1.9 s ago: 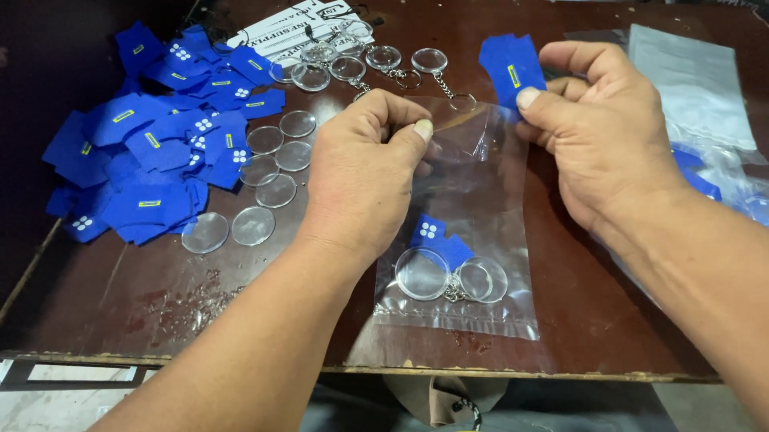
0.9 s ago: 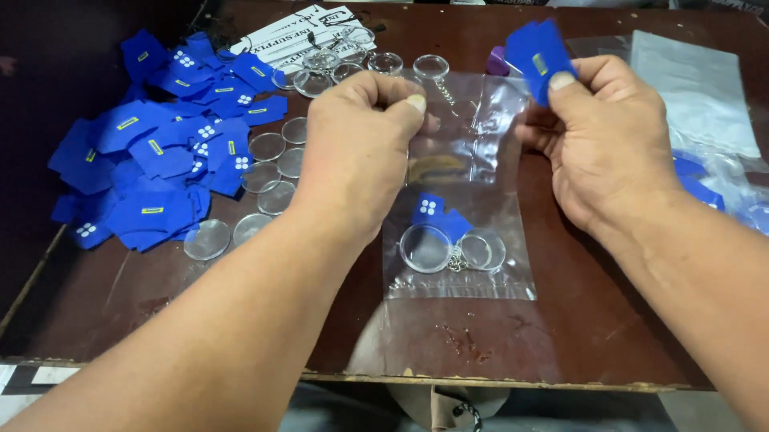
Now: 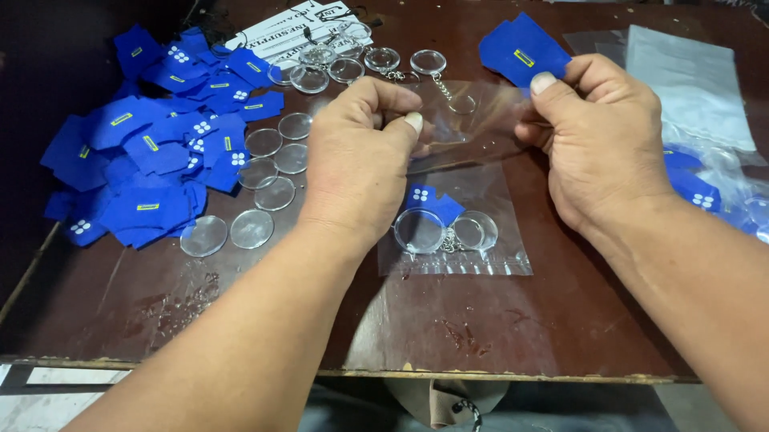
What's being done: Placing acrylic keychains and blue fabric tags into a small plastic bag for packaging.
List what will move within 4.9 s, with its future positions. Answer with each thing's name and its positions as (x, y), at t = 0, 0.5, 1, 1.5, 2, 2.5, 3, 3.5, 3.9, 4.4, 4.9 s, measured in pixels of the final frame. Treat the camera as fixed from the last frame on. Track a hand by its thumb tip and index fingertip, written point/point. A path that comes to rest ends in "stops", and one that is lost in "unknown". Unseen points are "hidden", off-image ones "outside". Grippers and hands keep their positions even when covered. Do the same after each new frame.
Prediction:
clear plastic bag with keychains and a blue tag inside: (463, 178) (458, 180) (461, 182) (461, 182) (459, 180) (459, 180) (458, 181) (460, 149) (468, 127) (482, 94) (395, 111)
blue fabric tag with yellow label: (524, 54) (514, 43) (506, 64) (481, 84) (472, 82) (462, 86) (439, 136) stops
left hand: (415, 120)/(421, 109) (416, 127)/(426, 116) (421, 132)/(430, 118) (427, 127)/(429, 118) (419, 127)/(428, 113) (417, 127)/(427, 110) (413, 121)/(423, 104) (364, 59)/(377, 103) (335, 55)/(399, 84) (441, 33)/(439, 42) (343, 85)/(329, 71)
right hand: (537, 76)/(546, 89) (534, 65)/(534, 69) (529, 75)/(533, 91) (504, 92)/(509, 112) (494, 102)/(504, 136) (487, 106)/(481, 129) (487, 101)/(481, 74) (508, 45)/(515, 29) unknown

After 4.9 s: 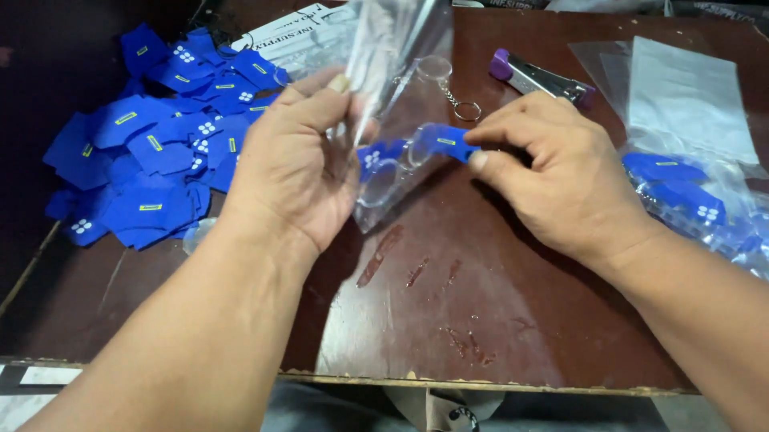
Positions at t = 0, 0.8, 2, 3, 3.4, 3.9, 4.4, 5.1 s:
clear plastic bag with keychains and a blue tag inside: (402, 114) (406, 146) (430, 155) (422, 155) (428, 164) (452, 167) (467, 169) (471, 179)
blue fabric tag with yellow label: (447, 142) (467, 159) (504, 139) (470, 172) (529, 113) (543, 95) (533, 98) (536, 96)
left hand: (350, 86)/(337, 72) (343, 103)/(350, 95) (376, 117)/(383, 108) (363, 112)/(373, 107) (383, 114)/(394, 116) (415, 104)/(423, 97) (417, 121)/(427, 114) (430, 127)/(436, 135)
right hand: (477, 159)/(467, 142) (484, 164)/(474, 160) (517, 135)/(518, 123) (483, 164)/(479, 170) (541, 126)/(517, 113) (558, 105)/(552, 93) (551, 103)/(555, 94) (560, 98)/(562, 97)

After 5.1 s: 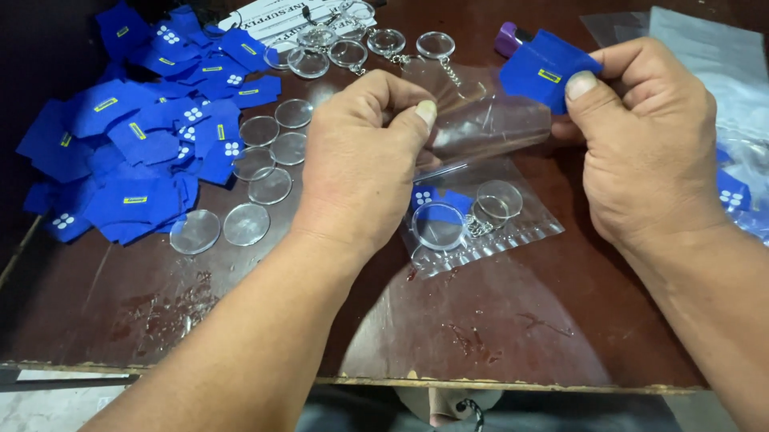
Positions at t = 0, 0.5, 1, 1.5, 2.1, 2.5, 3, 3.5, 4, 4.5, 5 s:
blue fabric tag with yellow label: (547, 72) (532, 52) (518, 56) (516, 58) (530, 57) (505, 79) (510, 69) (490, 87) (521, 62) (503, 75) (495, 41)
left hand: (429, 110)/(436, 118) (437, 122)/(445, 126) (425, 129)/(444, 125) (442, 118)/(443, 133) (436, 121)/(443, 138) (436, 123)/(440, 136) (431, 115)/(434, 132) (435, 119)/(446, 121) (435, 119)/(442, 128) (430, 115)/(436, 123) (432, 119)/(430, 130)
right hand: (571, 75)/(573, 74) (572, 58)/(572, 63) (549, 60)/(548, 70) (547, 59)/(547, 68) (563, 55)/(562, 72) (533, 73)/(530, 88) (540, 63)/(542, 70) (515, 76)/(520, 81) (548, 56)/(552, 67) (527, 68)/(532, 72) (522, 42)/(530, 46)

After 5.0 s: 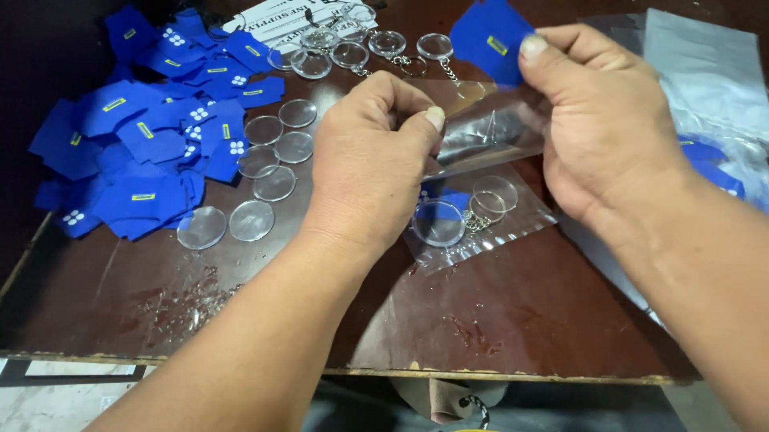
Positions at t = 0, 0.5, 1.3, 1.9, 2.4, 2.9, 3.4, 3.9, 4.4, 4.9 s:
blue fabric tag with yellow label: (494, 42) (476, 77) (517, 41) (488, 74) (501, 50) (497, 62) (490, 82) (488, 90) (492, 51) (519, 14)
left hand: (433, 117)/(431, 128) (434, 119)/(445, 123) (434, 122)/(436, 127) (439, 121)/(436, 134) (437, 122)/(437, 129) (437, 126)/(433, 133) (437, 119)/(435, 126) (439, 120)/(438, 125) (447, 123)/(448, 132) (444, 124)/(444, 137)
right hand: (520, 43)/(527, 47) (499, 69)/(504, 80) (531, 59)/(545, 57) (507, 89)/(520, 88) (523, 70)/(538, 67) (518, 70)/(527, 76) (511, 93)/(521, 88) (505, 107)/(510, 97) (512, 66)/(519, 52) (541, 17)/(561, 14)

